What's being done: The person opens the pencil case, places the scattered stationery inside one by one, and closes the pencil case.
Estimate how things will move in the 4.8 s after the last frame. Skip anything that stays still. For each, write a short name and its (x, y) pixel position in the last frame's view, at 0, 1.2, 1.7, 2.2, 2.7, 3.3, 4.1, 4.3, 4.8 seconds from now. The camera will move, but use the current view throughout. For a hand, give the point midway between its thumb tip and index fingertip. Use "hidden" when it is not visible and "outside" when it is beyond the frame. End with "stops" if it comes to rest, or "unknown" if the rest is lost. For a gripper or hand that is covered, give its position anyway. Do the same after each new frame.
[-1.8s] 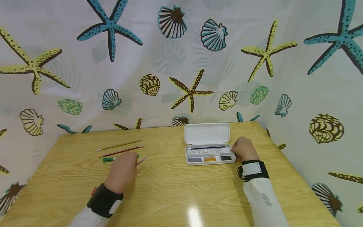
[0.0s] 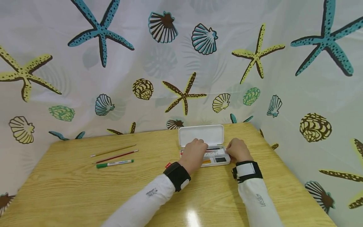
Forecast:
left hand: (204, 150) (206, 153) (200, 152) (172, 144) (125, 132) (108, 135) (121, 153) (122, 156) (122, 161)

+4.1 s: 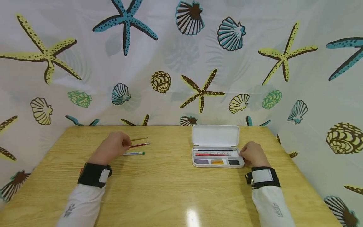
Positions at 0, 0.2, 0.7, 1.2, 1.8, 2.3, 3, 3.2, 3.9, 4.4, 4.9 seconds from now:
green and white marker: (127, 154) (127, 154) (128, 156) (126, 157) (126, 158) (128, 157) (147, 149) (161, 145) (207, 138) (218, 144) (212, 151)
left hand: (134, 145) (135, 148) (135, 153) (134, 156) (136, 156) (138, 155) (156, 148) (169, 143) (211, 137) (223, 142) (217, 150)

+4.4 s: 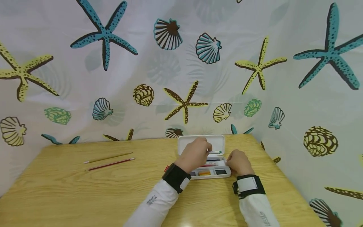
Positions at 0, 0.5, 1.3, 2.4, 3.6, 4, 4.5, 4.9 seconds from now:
green and white marker: (204, 153) (199, 162) stops
left hand: (209, 151) (204, 160) (205, 163) (202, 147) (131, 118) (125, 128) (125, 143) (124, 153)

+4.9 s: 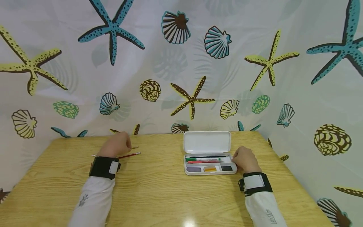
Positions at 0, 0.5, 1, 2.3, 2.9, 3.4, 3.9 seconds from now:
dark red pencil: (118, 158) (118, 158) (118, 160) (121, 153) (128, 150) (142, 147) (166, 154)
left hand: (131, 149) (129, 155) (129, 155) (133, 150) (139, 144) (152, 144) (174, 152)

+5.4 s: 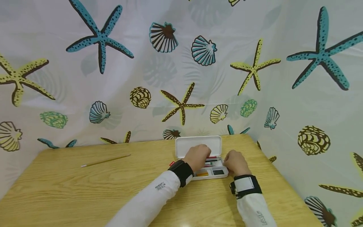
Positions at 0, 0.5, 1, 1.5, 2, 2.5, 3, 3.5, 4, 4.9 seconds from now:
left hand: (206, 157) (207, 157) (207, 158) (207, 159) (208, 159) (214, 150) (198, 132) (166, 132) (136, 138) (113, 155)

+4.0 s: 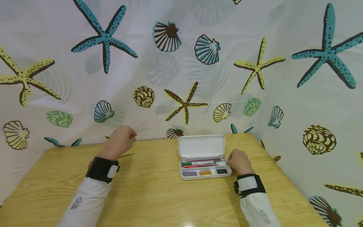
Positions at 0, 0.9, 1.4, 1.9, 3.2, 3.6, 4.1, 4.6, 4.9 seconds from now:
yellow pencil: (111, 159) (111, 159) (111, 160) (112, 161) (132, 150) (149, 150) (176, 153) (191, 157) (198, 162)
left hand: (140, 137) (117, 153) (117, 157) (118, 156) (141, 147) (157, 148) (180, 151) (196, 157) (202, 160)

